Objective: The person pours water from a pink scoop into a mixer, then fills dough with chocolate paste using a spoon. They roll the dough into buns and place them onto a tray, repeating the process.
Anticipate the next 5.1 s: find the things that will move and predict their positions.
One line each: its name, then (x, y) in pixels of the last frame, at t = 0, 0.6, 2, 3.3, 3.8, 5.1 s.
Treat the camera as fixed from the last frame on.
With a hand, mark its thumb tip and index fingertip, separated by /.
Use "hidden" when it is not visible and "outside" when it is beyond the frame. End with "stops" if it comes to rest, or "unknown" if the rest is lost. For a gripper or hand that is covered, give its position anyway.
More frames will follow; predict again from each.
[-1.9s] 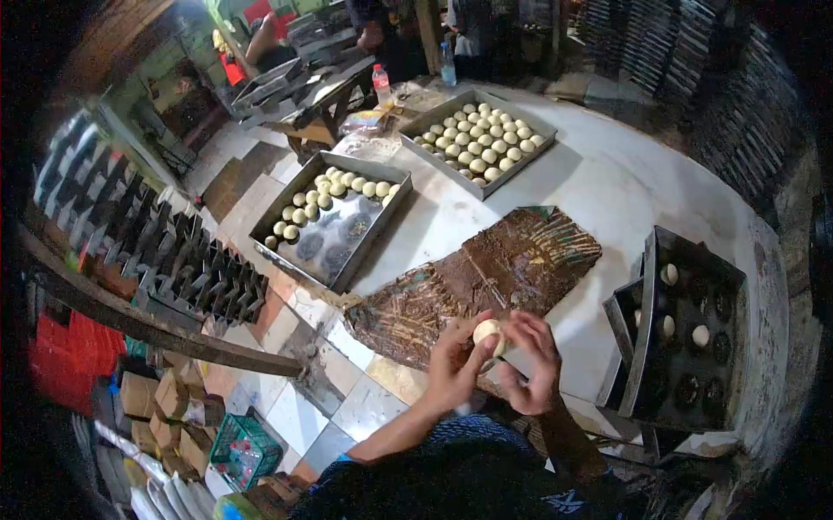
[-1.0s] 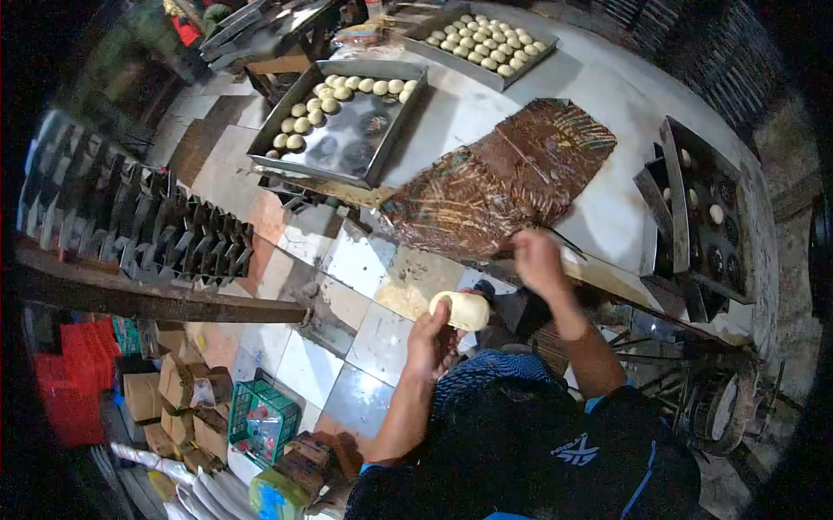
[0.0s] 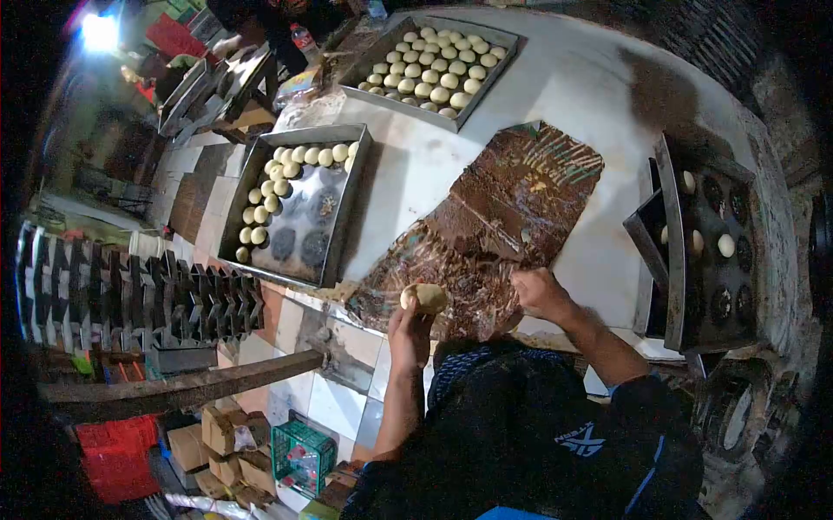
pale dough ball: (424, 299) (441, 299) (465, 480) hidden (696, 293) (696, 293)
pale dough ball: (271, 203) (271, 203) (271, 203) hidden (263, 224) (503, 389)
chocolate-coated metal spoon: (505, 264) (512, 284) (532, 314) stops
left hand: (409, 295)/(421, 289) (420, 297)/(438, 290) (435, 509)/(468, 484) (604, 318)/(605, 299) (270, 209)/(274, 213) (523, 399)/(499, 340)
right hand: (517, 279)/(515, 280) (527, 304)/(520, 283) (479, 493)/(487, 482) (683, 328)/(693, 285) (711, 287)/(719, 269) (514, 376)/(506, 363)

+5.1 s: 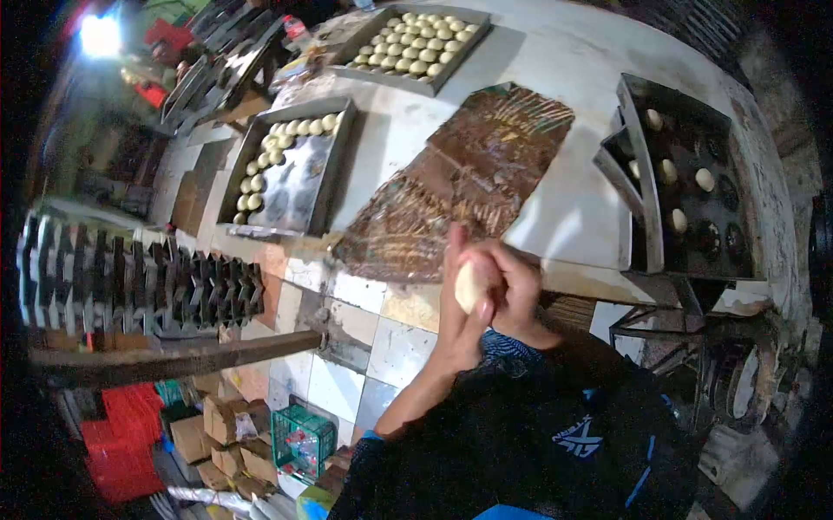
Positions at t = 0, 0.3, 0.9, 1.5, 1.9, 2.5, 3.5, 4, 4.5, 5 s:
pale dough ball: (469, 286) (388, 345) (377, 287) (399, 223) (432, 216) (354, 302) (433, 373) (648, 237) (703, 177) (687, 125)
chocolate-coated metal spoon: (512, 252) (512, 252) (489, 222) (469, 202) (456, 220) (506, 255) stops
left hand: (490, 294)/(462, 238) (379, 342)/(397, 327) (365, 285)/(374, 267) (385, 221)/(392, 211) (407, 213)/(423, 206) (376, 311)/(335, 288) (392, 389)/(443, 367) (708, 250)/(692, 212) (698, 211)/(694, 189) (473, 193)/(463, 185)
right hand: (473, 257)/(465, 247) (390, 312)/(391, 300) (501, 238)/(495, 229) (490, 215)/(485, 213) (484, 227)/(470, 213) (350, 326)/(360, 293) (441, 381)/(450, 359) (677, 244)/(676, 229) (718, 161)/(708, 162) (690, 116)/(691, 96)

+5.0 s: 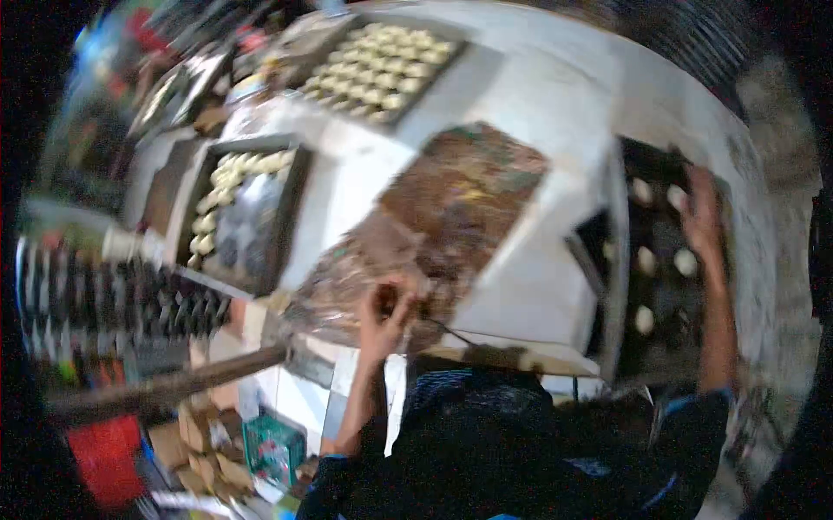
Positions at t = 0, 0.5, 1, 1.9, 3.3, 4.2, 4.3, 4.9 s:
pale dough ball: (206, 244) (204, 244) (365, 272) (316, 421) (385, 303) (269, 466) (277, 469) (359, 482)
chocolate-coated metal spoon: (453, 333) (453, 333) (453, 333) (453, 333) (413, 300) (461, 320) stops
left hand: (413, 290)/(402, 280) (203, 234)/(209, 245) (370, 293)/(342, 249) (301, 420)/(319, 405) (359, 298)/(374, 298) (268, 477)/(260, 440) (284, 490)/(271, 462) (333, 494)/(371, 480)
right hand: (683, 191)/(690, 167) (658, 263)/(660, 242) (407, 310)/(413, 284) (313, 407)/(311, 387) (445, 316)/(425, 300) (273, 472)/(267, 461) (281, 478)/(281, 460) (373, 490)/(365, 479)

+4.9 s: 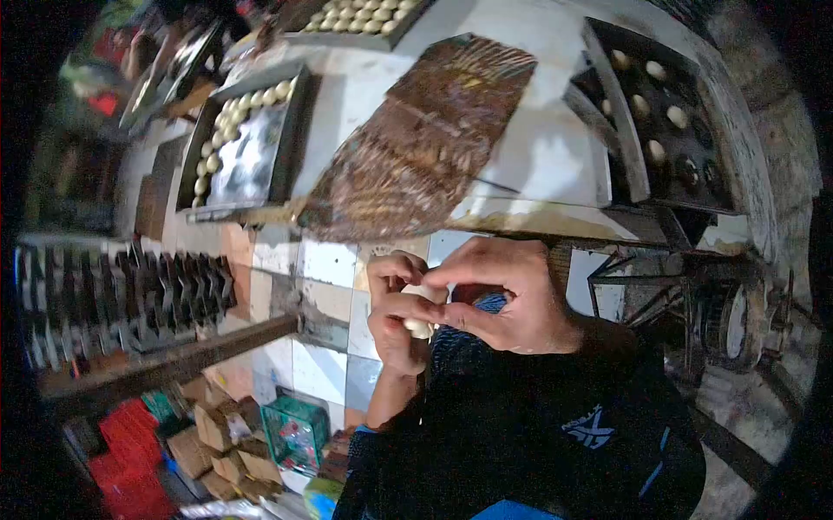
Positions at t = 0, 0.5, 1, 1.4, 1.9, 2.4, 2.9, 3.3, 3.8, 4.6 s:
pale dough ball: (422, 309) (640, 174) (707, 183) (689, 162) stops
pale dough ball: (230, 133) (230, 133) (230, 133) (230, 134) (230, 134) (314, 69) (531, 101) (393, 237) (371, 279) (375, 163)
chocolate-coated metal spoon: (492, 183) (492, 183) (492, 183) (492, 183) (492, 183) (492, 183) (483, 186) (476, 189) (468, 192) (443, 165)
left hand: (386, 327)/(435, 308) (693, 167)/(673, 154) (697, 204)/(694, 179) (585, 129)/(577, 116) (235, 130)/(237, 146) (328, 83)/(299, 61) (522, 120)/(511, 97) (405, 235)/(403, 212) (349, 277)/(375, 261) (362, 162)/(370, 158)
right hand: (445, 308)/(434, 279) (669, 187)/(664, 169) (721, 170)/(713, 166) (686, 170)/(692, 140) (701, 134)/(702, 124) (520, 96)/(518, 89) (545, 120)/(539, 83) (398, 200)/(391, 189) (469, 192)/(466, 181) (459, 164)/(456, 173)

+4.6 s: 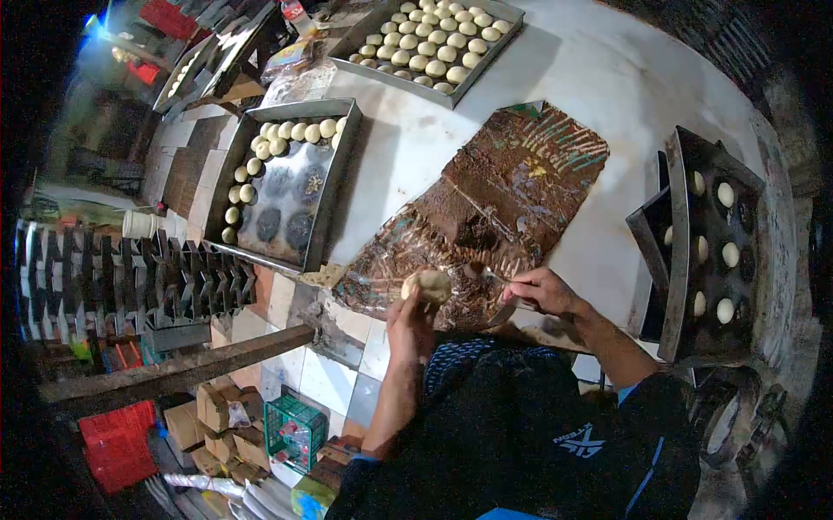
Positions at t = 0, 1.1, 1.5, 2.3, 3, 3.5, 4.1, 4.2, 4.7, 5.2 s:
pale dough ball: (427, 287) (332, 474) (345, 493) (658, 439) (760, 300) (751, 263) stops
pale dough ball: (312, 133) (312, 133) (312, 133) hidden hidden hidden (311, 130) (304, 131) (607, 308) (486, 412)
chocolate-coated metal spoon: (493, 274) (531, 302) (531, 302) (531, 302) (531, 302) (531, 302) (531, 302) (531, 302) hidden hidden
left hand: (414, 285)/(422, 270) (334, 483)/(325, 437) (368, 480)/(336, 482) (687, 452)/(707, 391) (727, 348)/(742, 310) (547, 285)/(540, 268) (318, 122)/(309, 134) (313, 121)/(306, 131) (592, 340)/(576, 266) (506, 425)/(506, 384)
right hand: (510, 287)/(505, 291) (346, 480)/(338, 472) (351, 508)/(344, 500) (671, 434)/(678, 431) (773, 295)/(763, 286) (779, 273)/(791, 261) (738, 328)/(744, 310) (711, 333)/(715, 314) (599, 326)/(616, 286) (491, 376)/(489, 355)

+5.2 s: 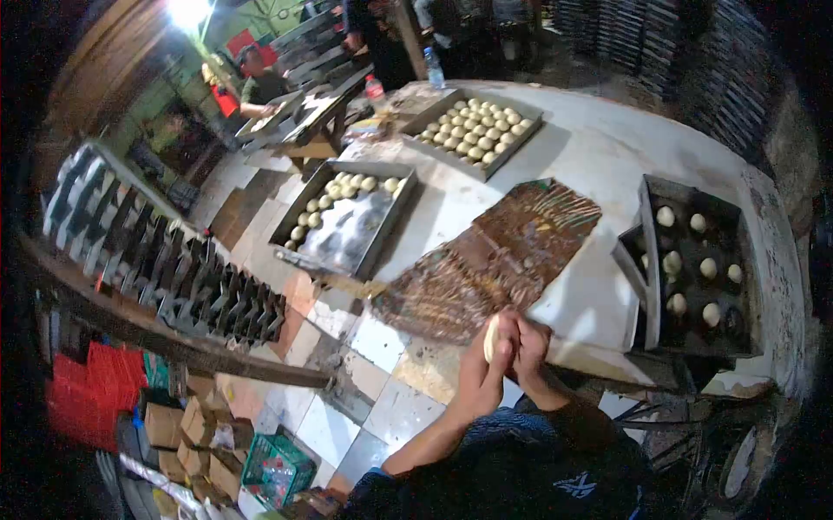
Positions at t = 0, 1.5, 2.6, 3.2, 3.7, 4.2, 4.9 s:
pale dough ball: (492, 339) (464, 284) (337, 432) (442, 437) (671, 350) (730, 344) (731, 309)
chocolate-coated metal spoon: hidden (491, 286) (536, 316) stops
left hand: (507, 341)/(508, 318) (444, 280)/(457, 277) (345, 449)/(349, 421) (406, 442)/(448, 434) (701, 371)/(700, 333) (704, 381)/(710, 356) (503, 257)/(503, 246)
right hand: (497, 321)/(497, 311) (506, 283)/(498, 279) (350, 431)/(359, 411) (453, 442)/(462, 420) (676, 366)/(677, 349) (726, 352)/(725, 340) (774, 320)/(786, 310)

